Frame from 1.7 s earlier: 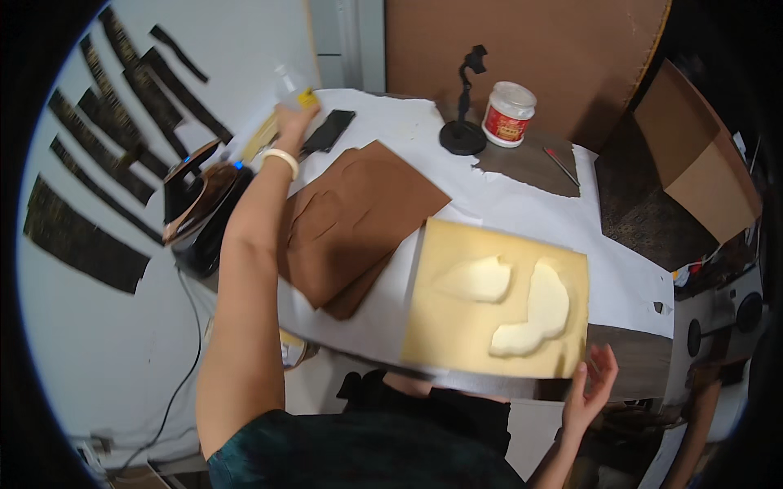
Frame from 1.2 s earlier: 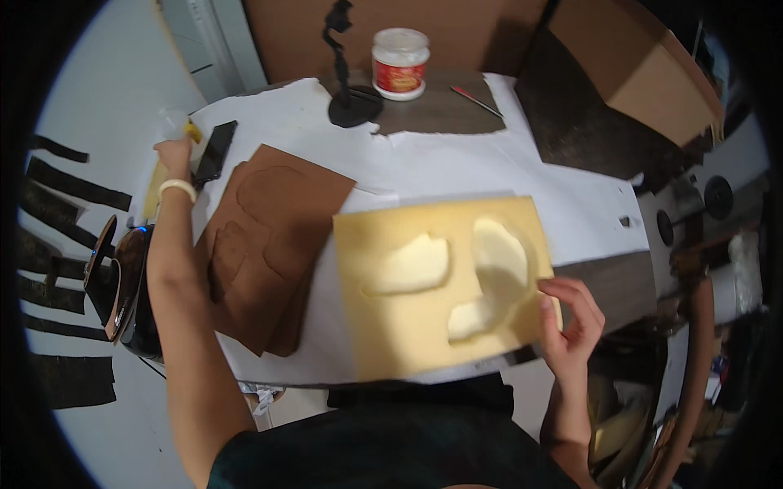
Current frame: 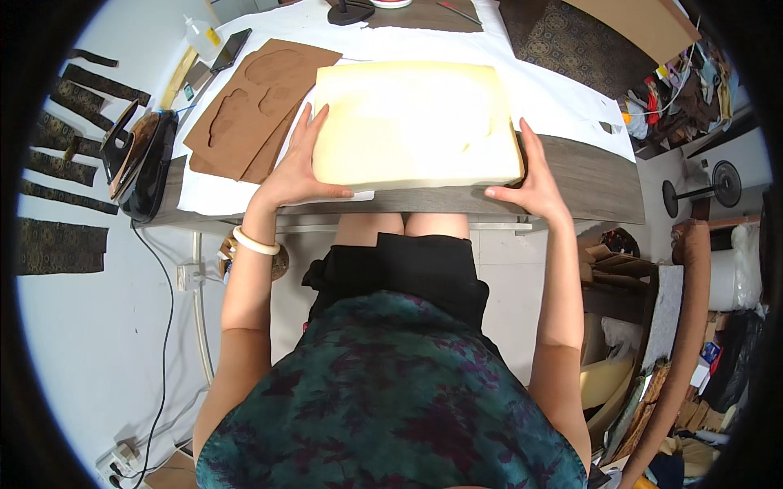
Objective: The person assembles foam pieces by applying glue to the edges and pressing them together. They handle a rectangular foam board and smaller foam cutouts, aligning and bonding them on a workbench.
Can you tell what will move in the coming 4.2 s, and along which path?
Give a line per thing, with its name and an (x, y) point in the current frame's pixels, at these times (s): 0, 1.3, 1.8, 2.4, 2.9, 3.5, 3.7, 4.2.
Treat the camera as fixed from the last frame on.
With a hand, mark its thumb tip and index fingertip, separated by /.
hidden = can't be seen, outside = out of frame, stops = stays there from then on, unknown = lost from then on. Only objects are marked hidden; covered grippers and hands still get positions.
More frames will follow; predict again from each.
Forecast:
left hand: (349, 194)/(326, 107) (360, 168)/(336, 121) (396, 165)/(391, 162) (325, 150)/(321, 150) (380, 137)/(372, 137) (213, 230)/(222, 250) (252, 284)/(223, 252) (379, 141)/(375, 135)
right hand: (482, 194)/(520, 117) (475, 168)/(499, 134) stops

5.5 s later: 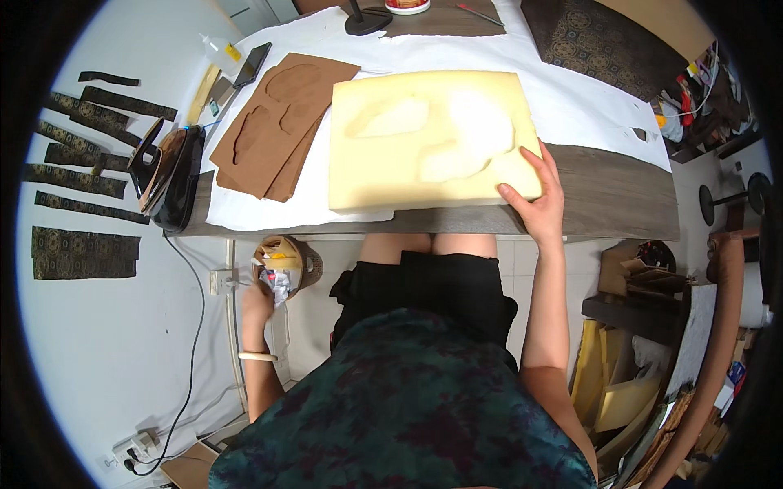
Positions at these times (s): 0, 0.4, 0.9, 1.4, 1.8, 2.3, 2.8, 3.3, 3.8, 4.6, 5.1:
left hand: (274, 286)/(264, 288) (397, 136)/(396, 127) (421, 107)/(413, 121) (421, 83)/(412, 84) (405, 66)/(401, 76) (250, 264)/(249, 274) (289, 288)/(275, 284) (390, 196)/(390, 183) (458, 202)/(457, 175) (455, 198)/(479, 175) (455, 198)/(478, 176)
right hand: (497, 186)/(521, 150) (499, 184)/(523, 148) (498, 186)/(522, 149) (497, 186)/(521, 149) (495, 186)/(520, 148) (544, 167)/(541, 146) (542, 165)/(539, 148) (509, 159)/(513, 156) (594, 201)/(579, 218) (527, 202)/(533, 203) (554, 237)/(557, 237)

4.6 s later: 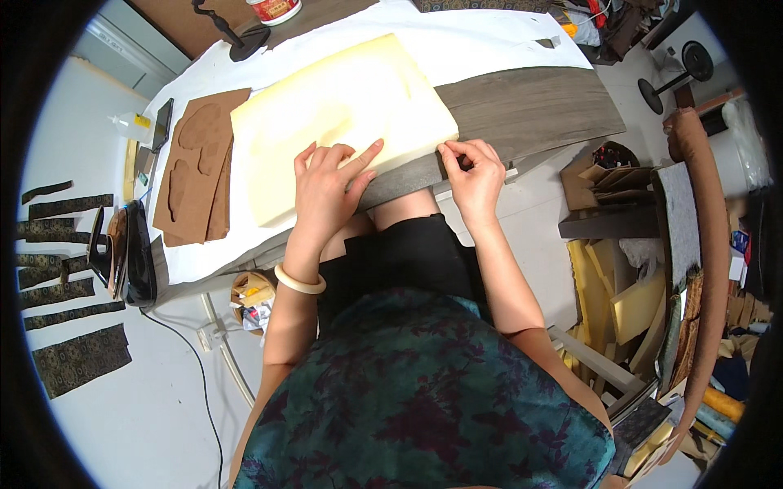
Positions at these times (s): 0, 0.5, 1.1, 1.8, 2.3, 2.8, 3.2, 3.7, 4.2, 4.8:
left hand: (369, 174)/(381, 143) (369, 174)/(381, 145) (417, 157)/(424, 108) (439, 151)/(451, 117) (438, 150)/(450, 120) (446, 144)/(448, 120) (381, 226)/(381, 238) (253, 316)/(257, 318) (294, 297)/(291, 295) (312, 260)/(314, 256)
right hand: (442, 150)/(449, 148) (485, 173)/(489, 172) (453, 146)/(461, 126) (457, 142)/(461, 139) (456, 147)/(465, 150) (464, 177)/(468, 176) (393, 238)/(396, 231) (352, 256)/(348, 252) (374, 235)/(375, 231) (384, 232)/(384, 228)

